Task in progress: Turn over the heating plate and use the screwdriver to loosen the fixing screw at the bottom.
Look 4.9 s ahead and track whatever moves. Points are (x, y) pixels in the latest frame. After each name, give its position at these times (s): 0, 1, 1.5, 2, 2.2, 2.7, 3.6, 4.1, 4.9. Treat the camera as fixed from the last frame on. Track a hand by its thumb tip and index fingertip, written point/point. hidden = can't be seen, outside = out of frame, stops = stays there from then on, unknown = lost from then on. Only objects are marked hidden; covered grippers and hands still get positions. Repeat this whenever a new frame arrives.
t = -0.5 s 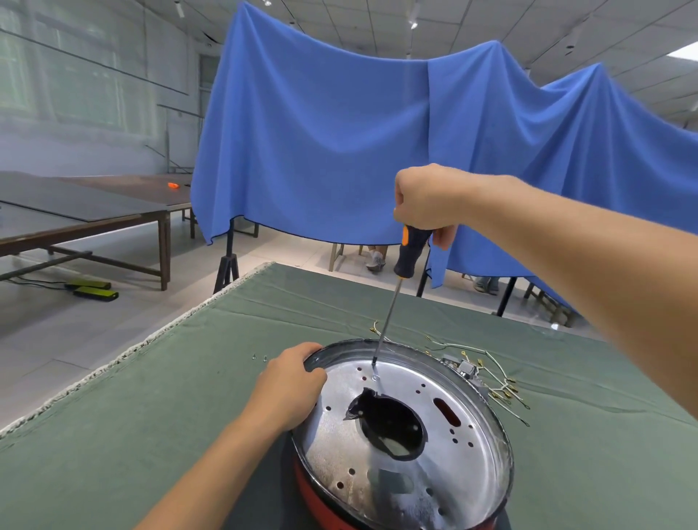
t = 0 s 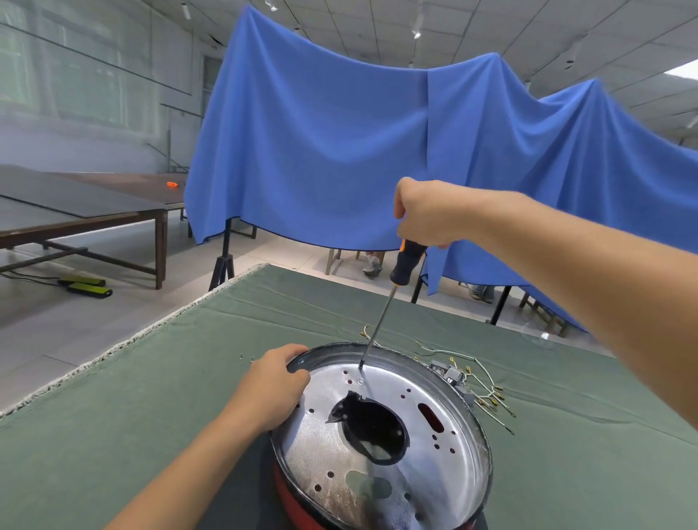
black and orange screwdriver: (398, 281) (391, 285) (407, 283) (399, 280) (398, 280) (396, 278) (390, 280) (413, 279) (408, 333)
left hand: (299, 370)/(318, 349) (348, 340)/(350, 343) (343, 366)/(363, 363) (351, 367)/(362, 363) (355, 365)/(363, 361) (352, 364)/(360, 360) (349, 363)/(360, 360) (351, 356)/(358, 358) (345, 363)/(356, 352)
right hand: (412, 221)/(406, 218) (383, 203)/(400, 212) (421, 223)/(418, 228) (391, 215)/(407, 224) (406, 200)/(405, 213) (398, 223)/(391, 215) (376, 218)/(383, 206) (426, 211)/(420, 211) (441, 307)/(443, 309)

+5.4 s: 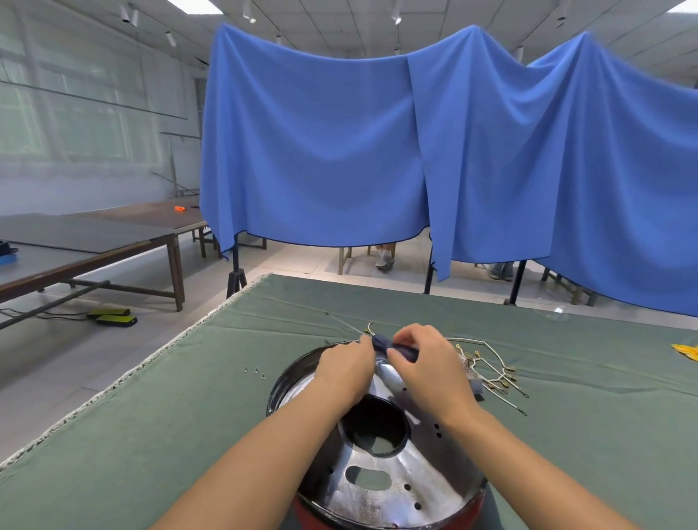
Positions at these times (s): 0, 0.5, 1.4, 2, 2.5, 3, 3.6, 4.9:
black and orange screwdriver: (377, 342) (380, 347) (382, 348) (384, 349) (382, 349) (384, 351) (383, 350) (438, 351)
round metal heating plate: (377, 434) (373, 435) (373, 437) (374, 438) (374, 438) (379, 436) (383, 435) (401, 438)
left hand: (356, 357)/(360, 343) (356, 356)/(357, 349) (354, 357)/(355, 355) (362, 351)/(363, 342) (354, 369)/(354, 370) (286, 315)/(283, 328) (267, 372)/(272, 376) (306, 375)/(305, 394)
right hand: (390, 350)/(390, 344) (387, 365)/(389, 348) (390, 366)/(390, 350) (394, 365)/(393, 351) (391, 363)/(393, 351) (389, 362)/(393, 351) (390, 361)/(393, 353) (465, 384)/(475, 398)

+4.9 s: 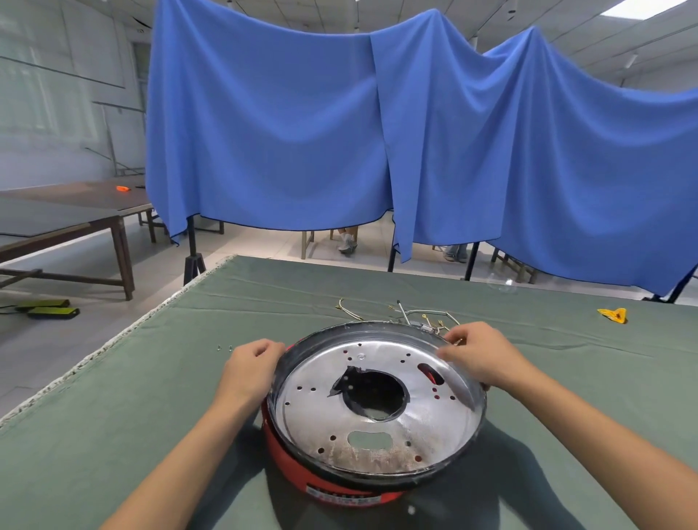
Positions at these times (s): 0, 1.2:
round metal heating plate: (376, 399) (494, 359)
red plastic ring base: (330, 484) (330, 367)
left hand: (284, 348)/(284, 366) (262, 353)/(268, 347)
right hand: (432, 347)/(441, 358) (533, 378)/(544, 388)

